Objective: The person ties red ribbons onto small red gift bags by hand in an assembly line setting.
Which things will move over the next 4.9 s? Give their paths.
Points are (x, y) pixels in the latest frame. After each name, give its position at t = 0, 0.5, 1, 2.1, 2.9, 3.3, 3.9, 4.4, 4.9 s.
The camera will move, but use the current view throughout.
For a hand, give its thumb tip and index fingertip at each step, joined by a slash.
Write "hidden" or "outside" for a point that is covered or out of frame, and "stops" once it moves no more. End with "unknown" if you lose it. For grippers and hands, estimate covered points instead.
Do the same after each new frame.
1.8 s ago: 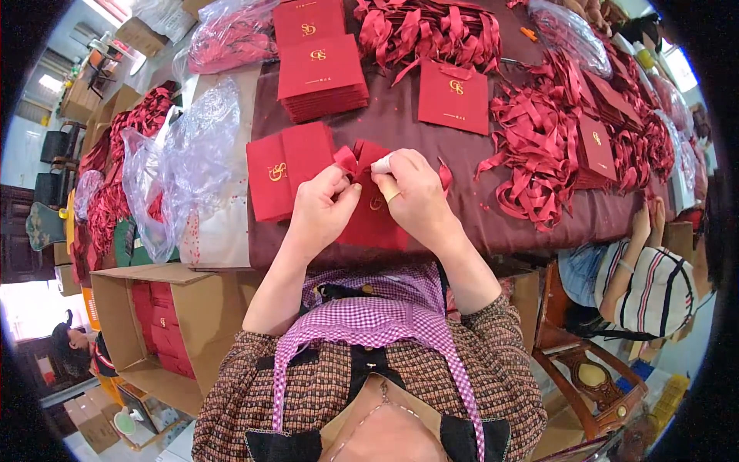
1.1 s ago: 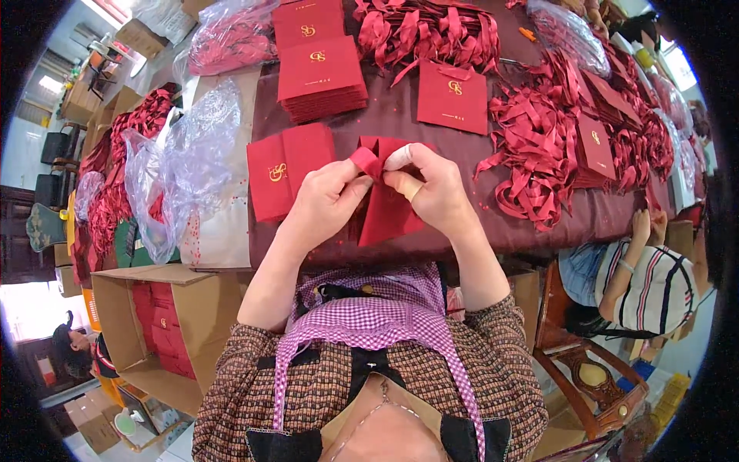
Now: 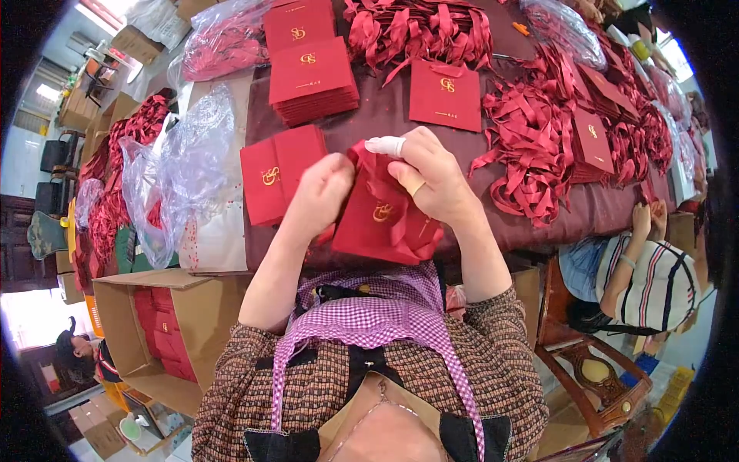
red gift bag with gold logo: (383, 213) (392, 207) (399, 195) (384, 173) (385, 174) (394, 166) (395, 164) (394, 160) (395, 200)
red satin ribbon: (400, 229) (384, 195) (399, 197) (395, 178) (387, 156) (389, 152) (395, 155) (398, 153) (393, 164)
left hand: (342, 173)/(351, 175) (349, 181)/(365, 134) (340, 176)/(336, 165) (344, 170)/(341, 166) (342, 174)/(345, 167) (352, 182)/(355, 171) (358, 184)/(360, 173) (360, 193)/(366, 180) (370, 208)/(374, 203)
right hand: (394, 168)/(373, 146) (406, 163)/(394, 141) (416, 152)/(411, 125) (441, 225)/(426, 219) (412, 198)/(408, 194) (378, 198)/(387, 195) (382, 196)/(394, 199) (387, 200)/(397, 201) (404, 207)/(405, 190)

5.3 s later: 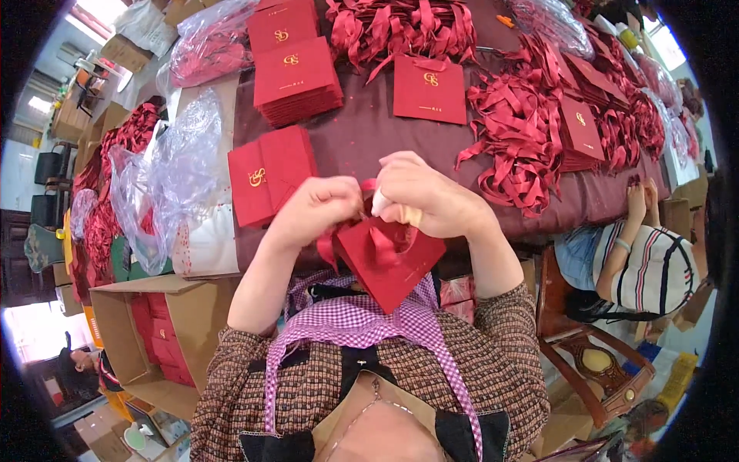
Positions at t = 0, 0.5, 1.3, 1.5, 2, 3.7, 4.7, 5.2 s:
red gift bag with gold logo: (389, 256) (406, 225) (431, 34) (427, 87) stops
red gift bag with gold logo: (273, 172) (273, 172) (273, 172) (273, 172) (273, 172) (300, 195) (299, 224) (319, 234)
red satin ribbon: (387, 245) (355, 151) outside (433, 17) (424, 53) stops
red satin ribbon: hidden hidden hidden hidden (470, 155) (420, 179) (422, 174) (391, 216)
left hand: (351, 209)/(351, 214) (303, 166)/(311, 151) (266, 157)/(283, 144) (242, 172)/(262, 165) (224, 181)/(213, 178) (302, 188)/(297, 170) (328, 194)/(331, 179) (338, 194)/(338, 189)
right hand: (385, 219)/(385, 212) (403, 182)/(404, 179) (469, 81)/(447, 47) (432, 113)/(425, 83) (480, 136)/(471, 127) (324, 175)/(328, 170) (350, 186)/(353, 180) (361, 181)/(344, 175)

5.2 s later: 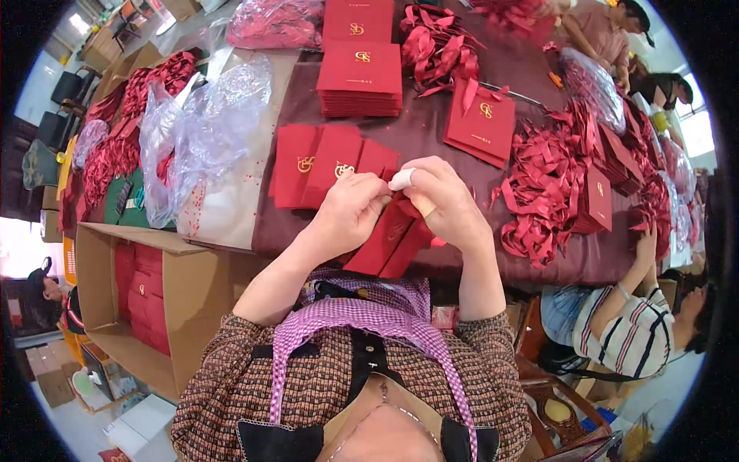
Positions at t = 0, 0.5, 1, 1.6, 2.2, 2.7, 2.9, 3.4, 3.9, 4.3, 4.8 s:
red gift bag with gold logo: (393, 237) (386, 219) (391, 214) (385, 196) (398, 188) (404, 180) (406, 178) (408, 177) (423, 186) (418, 206) (408, 258)
red satin ribbon: (430, 234) (387, 176) (401, 184) (423, 181) (414, 170) (405, 161) (406, 161) (403, 163) (413, 173) (407, 179) (388, 196)
left hand: (384, 200)/(385, 195) (319, 160)/(318, 149) (347, 201)/(342, 193) (346, 188)/(341, 185) (355, 196)/(360, 181) (363, 200)/(367, 184) (365, 200)/(372, 187) (373, 210)/(381, 194) (382, 215)/(390, 207) (381, 218)/(382, 213) (381, 231)/(385, 228)
right hand: (410, 194)/(398, 184) (426, 184)/(419, 178) (454, 175)/(456, 172) (477, 213)/(475, 201) (437, 220)/(439, 208) (389, 206)/(394, 200) (391, 205)/(395, 200) (393, 204)/(394, 205) (403, 227)/(409, 221) (417, 224)/(418, 201) (405, 243)/(407, 217)

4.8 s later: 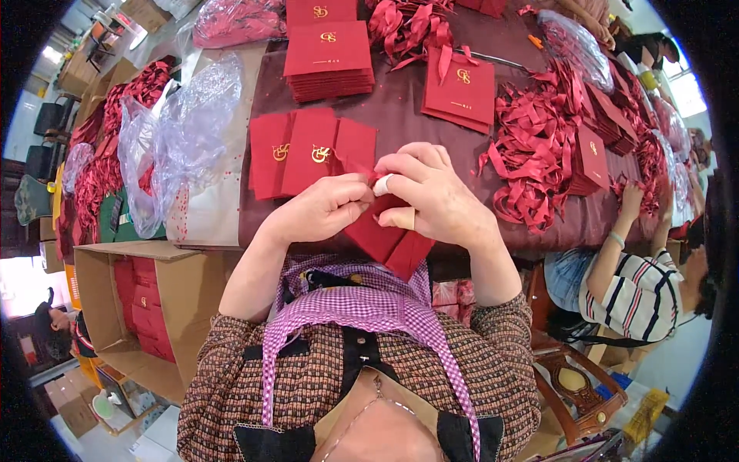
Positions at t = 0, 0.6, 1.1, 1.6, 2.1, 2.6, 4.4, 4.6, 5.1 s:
red gift bag with gold logo: (390, 234) (395, 254) (386, 220) (384, 224) (399, 196) (390, 199) (377, 202) stops
red satin ribbon: (365, 173) (357, 181) (348, 178) (359, 168) (338, 157) (342, 132) (348, 146) stops
red satin ribbon: hidden hidden hidden hidden hidden (479, 169) (463, 163) (464, 163) (464, 170)
left hand: (362, 210)/(367, 206) (375, 232)/(374, 232) (307, 153)/(306, 169) (338, 176)/(353, 161) (355, 179)/(352, 170) (353, 173)/(359, 162) (355, 182)/(356, 162) (355, 183)/(357, 161) (356, 189)/(367, 165)
right hand: (388, 220)/(386, 192) (391, 238)/(397, 225) (398, 216)/(412, 205) (398, 190)/(404, 189) (453, 157)/(448, 142) (481, 164)/(483, 159) (385, 178)/(391, 173) (383, 176)/(389, 172) (379, 179)/(386, 176)

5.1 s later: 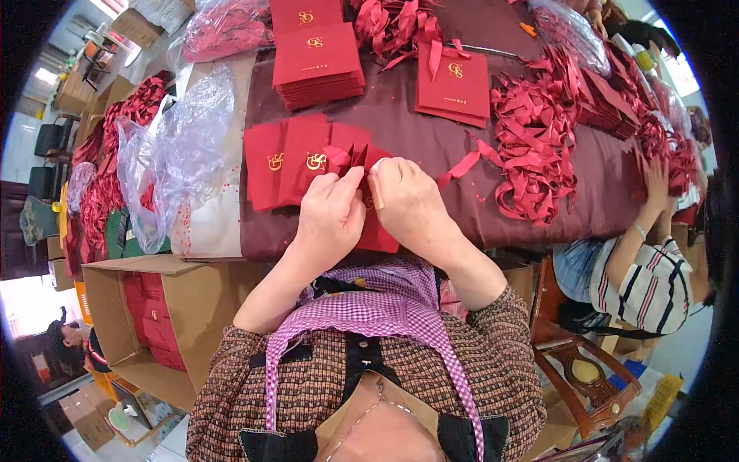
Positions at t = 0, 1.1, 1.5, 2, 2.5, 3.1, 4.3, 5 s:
red gift bag with gold logo: (372, 208) (371, 204) (370, 204) (370, 210) (380, 219) (380, 233) (376, 223) (382, 203)
red satin ribbon: (338, 156) (334, 152) (333, 152) (337, 158) (346, 159) hidden (360, 167) (361, 148)
red satin ribbon: (461, 166) (458, 167) (456, 166) (461, 168) (467, 169) (468, 165) (327, 176) (430, 162)
left hand: (352, 193)/(360, 169) (348, 185)/(347, 162) (349, 186)/(351, 163) (350, 190)/(355, 171) (353, 189)/(359, 186) (344, 192)/(344, 198) (333, 219)/(333, 207) (344, 188)/(336, 185)
right hand: (374, 181)/(381, 178) (377, 177)/(378, 169) (375, 177)/(376, 169) (374, 176)/(375, 169) (383, 196)/(368, 164) (380, 201)/(374, 186) (380, 190)/(378, 181) (480, 179)/(473, 157)

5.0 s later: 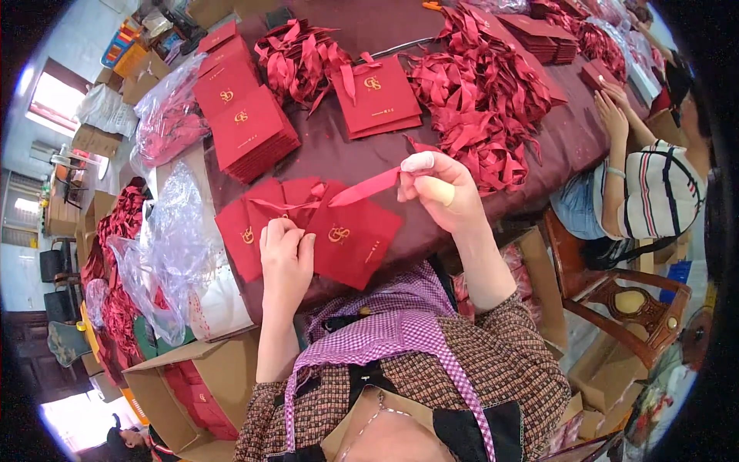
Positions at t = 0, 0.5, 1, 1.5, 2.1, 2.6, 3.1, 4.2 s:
red gift bag with gold logo: (350, 237) (350, 212) (341, 207) (340, 206) (344, 203) (350, 213) (366, 276) (342, 230)
red satin ribbon: (312, 196) (296, 185) (295, 186) (298, 184) (300, 185) (301, 192) (337, 210) (282, 204)
red satin ribbon: (367, 187) (336, 200) (336, 193) (338, 192) (338, 192) (342, 202) (353, 203) (323, 196)
left hand: (312, 237)/(304, 237) (312, 223)/(310, 219) (313, 236)/(315, 220) (317, 237)/(318, 221) (315, 240)/(319, 226) (327, 247)/(327, 240) (338, 264)/(339, 263) (285, 217)/(292, 207)
right hand: (420, 182)/(406, 164) (373, 241)/(365, 231) (343, 241)/(343, 232) (338, 236)/(348, 233) (338, 240)/(347, 233) (349, 257)/(354, 238) (374, 257)/(371, 252) (382, 253)/(341, 244)

